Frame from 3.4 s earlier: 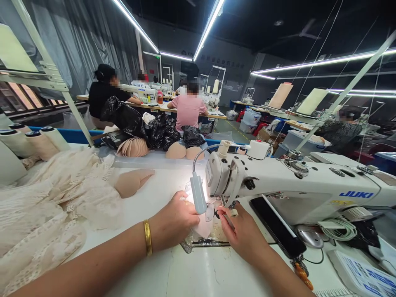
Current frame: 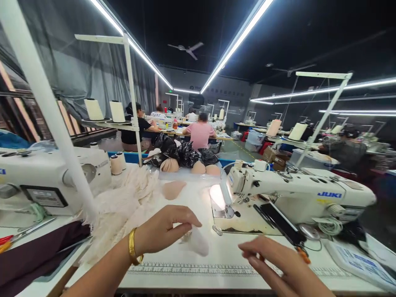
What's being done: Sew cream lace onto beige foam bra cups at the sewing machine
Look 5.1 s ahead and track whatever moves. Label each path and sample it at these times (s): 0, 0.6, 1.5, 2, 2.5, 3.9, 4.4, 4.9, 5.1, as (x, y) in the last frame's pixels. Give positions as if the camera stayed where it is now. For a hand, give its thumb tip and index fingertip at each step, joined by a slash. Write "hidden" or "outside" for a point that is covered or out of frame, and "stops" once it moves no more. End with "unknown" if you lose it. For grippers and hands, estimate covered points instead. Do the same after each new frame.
cream lace piece with foam cup: (195, 239) (204, 244) (190, 231) (190, 231) (190, 231) (190, 231) (190, 231) (215, 209) (212, 209)
beige foam bra cup: hidden hidden hidden hidden hidden (209, 220) (221, 230) (225, 226) (222, 218)
stack of beige foam cups: (199, 168) (199, 168) (199, 168) (200, 171) (192, 171) (191, 192) stops
left hand: (192, 223)/(202, 228) (195, 222)/(208, 219) (204, 195)/(201, 195) (207, 168)/(203, 164) (199, 171)/(197, 169) (200, 212)/(199, 215) (218, 228)/(219, 219) (218, 232)/(219, 232) (217, 220)/(218, 224)
right hand: (246, 252)/(234, 244) (220, 219)/(223, 227) (214, 221)/(214, 218) unknown

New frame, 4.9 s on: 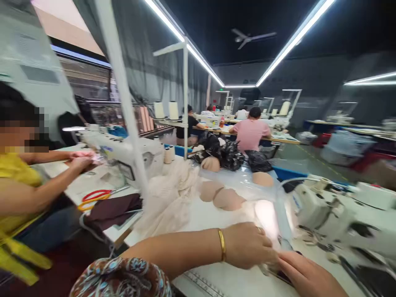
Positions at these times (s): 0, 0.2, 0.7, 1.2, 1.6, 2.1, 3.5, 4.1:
cream lace piece with foam cup: (257, 227) (252, 224) (257, 222) (262, 239) (263, 241) (261, 221) (262, 294) (260, 275)
beige foam bra cup: (269, 257) (267, 243) (275, 243) (276, 241) (274, 234) (266, 213) (268, 290) (265, 276)
left hand: (257, 259)/(259, 260) (258, 243)/(259, 248) (268, 240)/(268, 248) (273, 240)/(272, 247) (278, 234)/(277, 239) (270, 229)/(268, 232) (283, 295)/(285, 275) (259, 245)/(258, 245)

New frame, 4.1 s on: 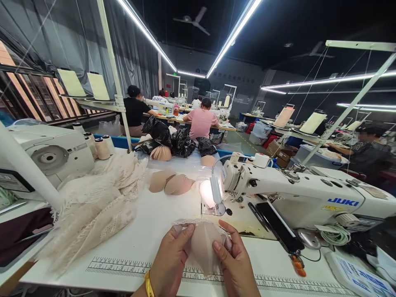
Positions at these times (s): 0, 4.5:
cream lace piece with foam cup: (202, 244) (219, 219)
beige foam bra cup: (203, 243) (206, 182)
right hand: (217, 239)/(219, 221) (234, 207)/(229, 207)

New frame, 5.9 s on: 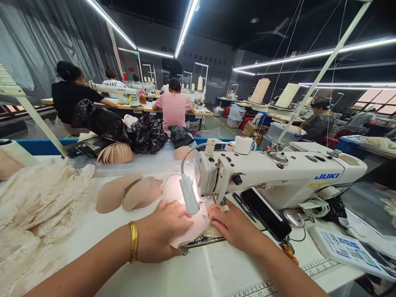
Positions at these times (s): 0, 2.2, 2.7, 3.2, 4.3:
cream lace piece with foam cup: (195, 223) (191, 217) (191, 217) (190, 218) (179, 194)
beige foam bra cup: (189, 224) (188, 219) (189, 219) (192, 223) (175, 186)
right hand: (215, 219)/(214, 226) (217, 210)/(212, 207) (216, 210)/(211, 208) (214, 217)/(209, 218) (209, 219)/(202, 222)

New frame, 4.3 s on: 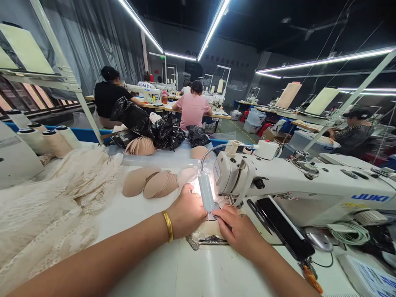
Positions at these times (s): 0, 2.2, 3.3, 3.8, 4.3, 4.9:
cream lace piece with foam cup: (193, 190) outside hidden hidden hidden hidden
beige foam bra cup: (191, 181) outside hidden hidden hidden hidden
cream lace piece: hidden hidden hidden hidden (24, 169) (135, 295)
black thread snips: (259, 216) (259, 216) (259, 216) (244, 218) (236, 229) (182, 275)
left hand: (201, 213)/(202, 218) outside unknown
right hand: (221, 219)/(213, 220) outside (257, 231)/(250, 221) (249, 226)/(240, 226) (244, 234)/(242, 238) (189, 269)/(188, 267)

